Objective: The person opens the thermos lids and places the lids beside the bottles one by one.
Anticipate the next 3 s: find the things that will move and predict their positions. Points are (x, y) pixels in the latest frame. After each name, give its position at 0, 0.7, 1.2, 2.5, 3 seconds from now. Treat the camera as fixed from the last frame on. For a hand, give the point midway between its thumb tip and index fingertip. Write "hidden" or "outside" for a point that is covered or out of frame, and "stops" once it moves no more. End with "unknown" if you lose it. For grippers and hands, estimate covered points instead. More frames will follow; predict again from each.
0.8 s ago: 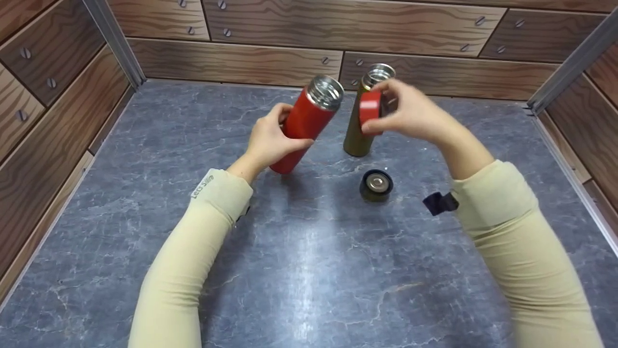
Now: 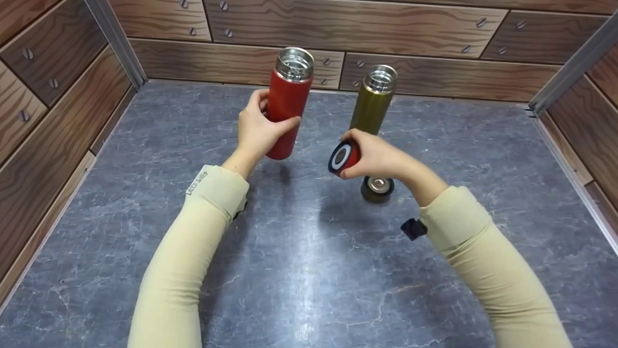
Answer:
red thermos bottle: (288, 102) (282, 100) (281, 101) (300, 98) (307, 106)
red thermos lid: (344, 158) (318, 182) (316, 187) stops
left hand: (298, 114) (291, 109) (290, 110) (310, 106) (317, 114)
right hand: (349, 163) (327, 188) (324, 192) (396, 156) (409, 158)

